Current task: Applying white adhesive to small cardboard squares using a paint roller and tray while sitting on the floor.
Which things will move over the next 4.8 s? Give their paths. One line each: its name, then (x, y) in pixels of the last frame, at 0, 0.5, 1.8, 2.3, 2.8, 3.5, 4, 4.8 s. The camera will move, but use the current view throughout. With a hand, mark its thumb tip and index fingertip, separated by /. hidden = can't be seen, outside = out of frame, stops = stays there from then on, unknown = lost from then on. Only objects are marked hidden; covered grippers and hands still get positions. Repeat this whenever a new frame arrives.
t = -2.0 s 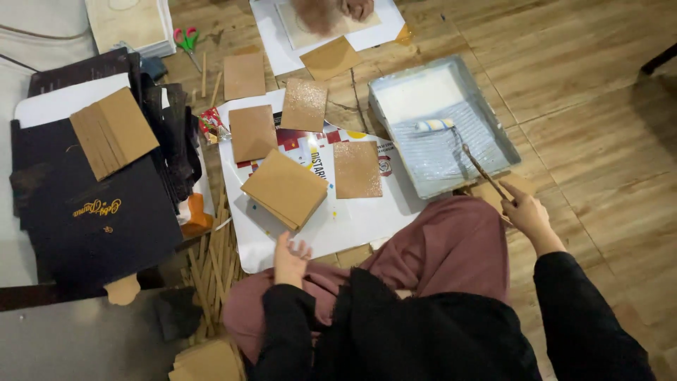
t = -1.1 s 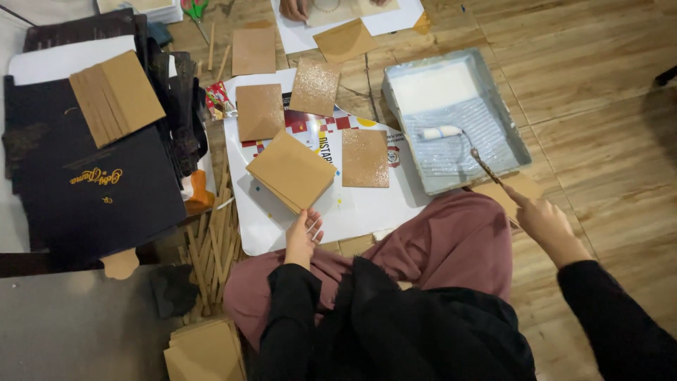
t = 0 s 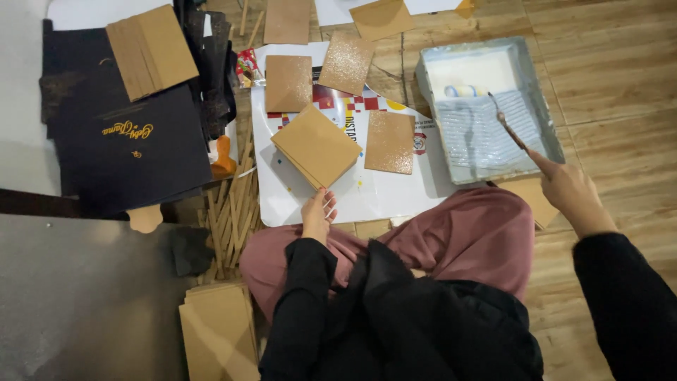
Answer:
paint roller with blue handle: (515, 138) (494, 151) (357, 143) (402, 179) (368, 152) (409, 183) (359, 149) (348, 155)
right hand: (548, 177)/(534, 152) (533, 199)/(519, 168) (407, 173)/(377, 152) (468, 220)/(434, 193) (422, 184)/(389, 159) (472, 222)/(440, 196) (408, 174)/(376, 155) (405, 183)/(373, 164)

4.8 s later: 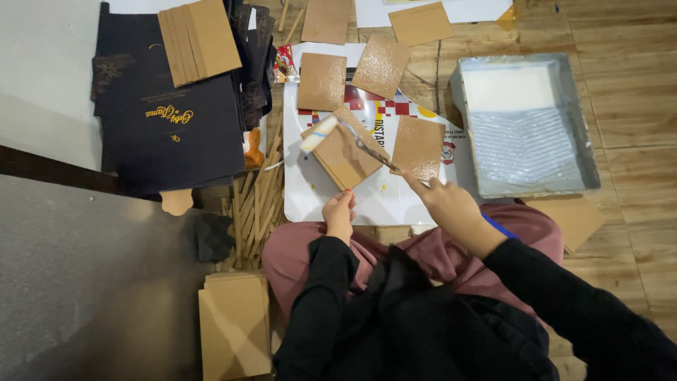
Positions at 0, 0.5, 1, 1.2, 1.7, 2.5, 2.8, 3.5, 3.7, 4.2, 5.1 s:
paint roller with blue handle: (381, 159) (426, 197) (430, 204) (451, 224) (430, 198) (446, 194) (436, 194) (425, 172) (455, 205) (582, 196) (539, 175)
brown cardboard square: (345, 148) (345, 148) (345, 148) (345, 148) (345, 148) (345, 148) (345, 148) (345, 148) (345, 148) (345, 148) (398, 174)
left hand: (349, 192)/(349, 194) (303, 198)/(309, 205) (292, 202)/(300, 213) (295, 205)/(306, 207) (303, 201)/(312, 193) (342, 193)/(345, 195) (346, 191)/(339, 197) (348, 192)/(339, 196) (344, 192)/(345, 194) (350, 196)/(353, 194) (372, 213)/(368, 211)
right hand: (437, 192)/(406, 170) (500, 243)/(458, 212) (500, 254)/(461, 223) (518, 278)/(485, 237) (492, 249)/(462, 210) (503, 249)/(478, 208) (493, 239)/(461, 210) (481, 217)/(450, 186) (518, 263)/(491, 224) (603, 237)/(625, 208) (437, 201)/(433, 199)

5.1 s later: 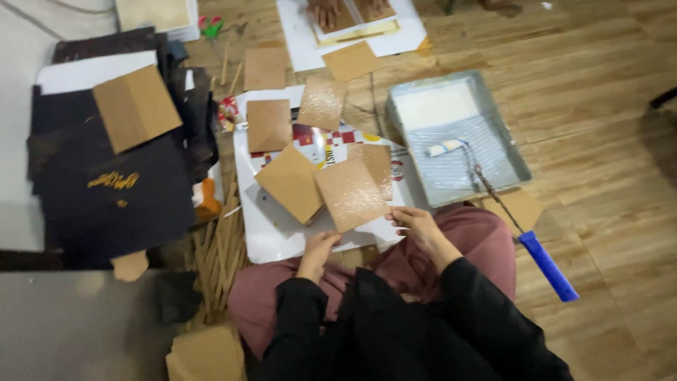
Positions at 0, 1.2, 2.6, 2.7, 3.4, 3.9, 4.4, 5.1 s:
brown cardboard square: (351, 194) (364, 198) (373, 88) (370, 86) (371, 100) (378, 110) (365, 127) (358, 103)
left hand: (340, 234)/(337, 233) (343, 240)/(344, 242) (288, 215)/(278, 217) (286, 213)/(275, 214) (245, 157)/(253, 158) (252, 153)/(256, 153) (251, 146)/(252, 151) (253, 152)/(238, 152)
right hand: (394, 212)/(391, 210) (399, 226)/(396, 223) (400, 133)/(401, 132) (392, 130)/(393, 129) (394, 137)/(393, 136) (404, 147)/(401, 147) (392, 152)/(391, 153) (381, 127)/(381, 129)

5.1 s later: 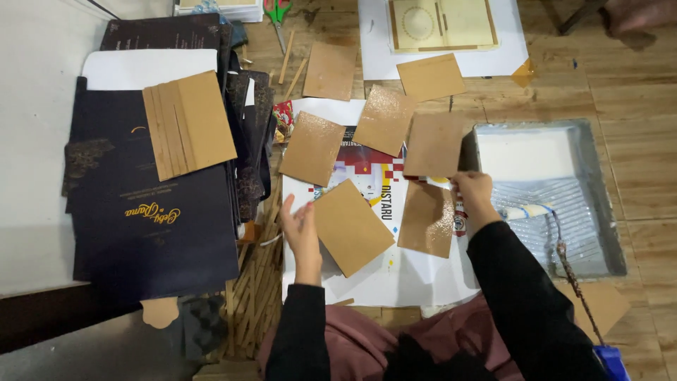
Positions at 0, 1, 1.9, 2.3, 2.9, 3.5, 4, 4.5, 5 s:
paint roller with blue handle: (577, 286) (577, 286) (577, 286) (574, 285) (584, 287) (593, 298) (598, 305) (594, 301) (592, 301)
left hand: (311, 203)/(292, 195) (317, 193)/(309, 182) (312, 188)/(305, 179) (305, 222)/(305, 216) (313, 268)/(323, 263) (330, 270)/(332, 270) (310, 273)/(324, 274) (322, 273)/(326, 281) (334, 275)/(334, 270)
right hand: (455, 178)/(454, 179) (443, 156)/(461, 149) (412, 159)/(418, 144) (579, 284)/(601, 268) (591, 309)/(593, 300) (607, 318)/(598, 294) (614, 327)/(600, 304) (611, 322)/(598, 301) (607, 321)/(597, 300)

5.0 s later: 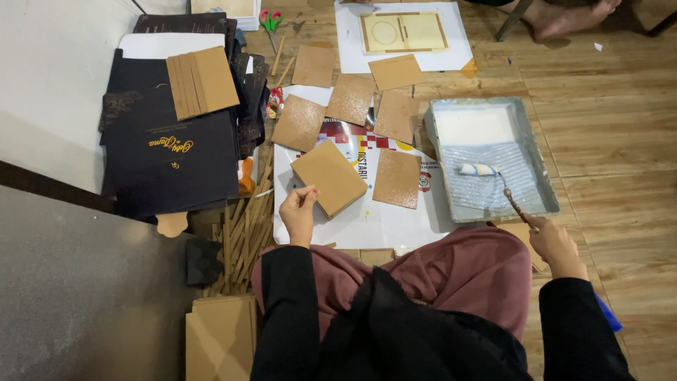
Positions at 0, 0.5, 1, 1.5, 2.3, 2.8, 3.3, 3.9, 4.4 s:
paint roller with blue handle: (518, 211) (516, 212) (521, 213) (521, 215) (531, 216) (507, 197) (393, 208) (382, 202) (399, 217)
left hand: (314, 194)/(314, 190) (292, 184)/(305, 197) (324, 196)/(320, 200) (306, 187)/(315, 204) (310, 191)/(314, 187) (327, 211)/(318, 207) (331, 207)/(327, 210) (328, 211)/(329, 213) (327, 214)/(331, 216)
right hand: (534, 230)/(528, 218) (529, 234)/(520, 222) (535, 241)/(531, 226) (534, 242)/(531, 227) (554, 239)/(544, 222) (526, 226)/(522, 206) (424, 237)/(407, 216) (415, 231)/(393, 208) (439, 252)/(414, 225)

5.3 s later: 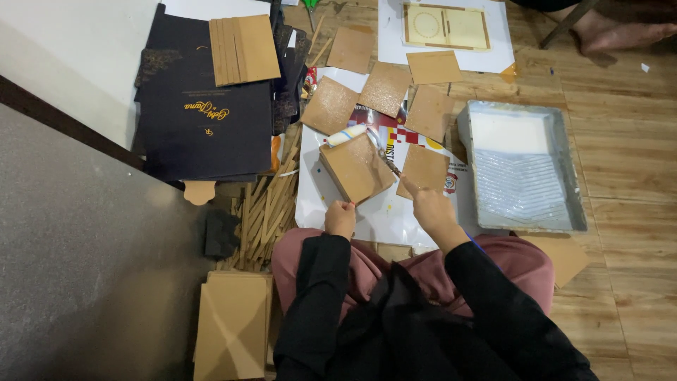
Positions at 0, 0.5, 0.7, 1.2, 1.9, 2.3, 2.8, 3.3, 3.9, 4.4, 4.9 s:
paint roller with blue handle: (395, 169) (465, 218) (549, 209) (534, 189) (558, 239) (573, 256) (533, 191) (553, 221) (406, 197) (398, 187) (418, 211)
left hand: (349, 205)/(349, 209) (348, 206)/(350, 210) (351, 207)/(349, 213) (347, 210)/(345, 214) (351, 209)/(347, 215) (351, 209)/(347, 216) (348, 211)/(345, 215) (352, 210)/(349, 214) (354, 209)/(351, 214) (406, 224)/(402, 233) (315, 108)/(296, 80)
right hand: (422, 198)/(405, 179) (498, 257)/(479, 222) (572, 244)/(562, 219) (549, 214)/(537, 196) (593, 276)/(571, 245) (603, 289)/(589, 271) (553, 217)/(538, 200) (579, 257)/(568, 235) (438, 232)/(416, 208) (425, 220)/(411, 210) (449, 249)/(434, 219)

